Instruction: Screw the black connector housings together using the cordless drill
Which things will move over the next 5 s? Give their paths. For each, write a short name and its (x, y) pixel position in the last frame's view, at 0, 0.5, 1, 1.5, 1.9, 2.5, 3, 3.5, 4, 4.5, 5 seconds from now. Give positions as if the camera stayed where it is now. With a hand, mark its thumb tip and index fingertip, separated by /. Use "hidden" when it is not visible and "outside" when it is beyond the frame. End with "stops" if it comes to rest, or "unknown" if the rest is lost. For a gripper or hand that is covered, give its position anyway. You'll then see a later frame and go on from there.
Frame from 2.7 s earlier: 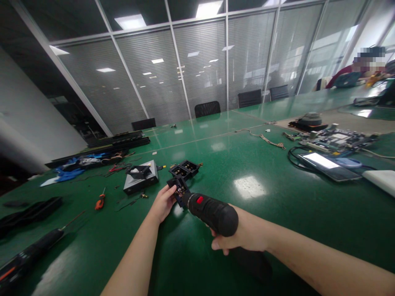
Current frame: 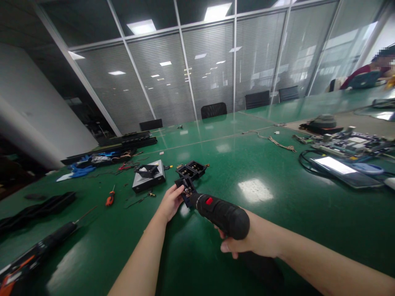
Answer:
left hand: (187, 186)/(187, 183) (186, 186)/(187, 183) (184, 184)/(186, 184) (172, 178)/(185, 183) (175, 179)/(185, 183) (174, 180)/(184, 183) (175, 181)/(186, 183) stops

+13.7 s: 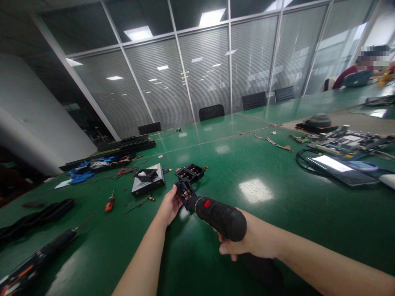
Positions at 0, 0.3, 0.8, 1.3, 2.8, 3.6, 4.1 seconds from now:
right hand: (220, 258)/(219, 237) (220, 258)/(221, 238) (221, 258)/(221, 240) stops

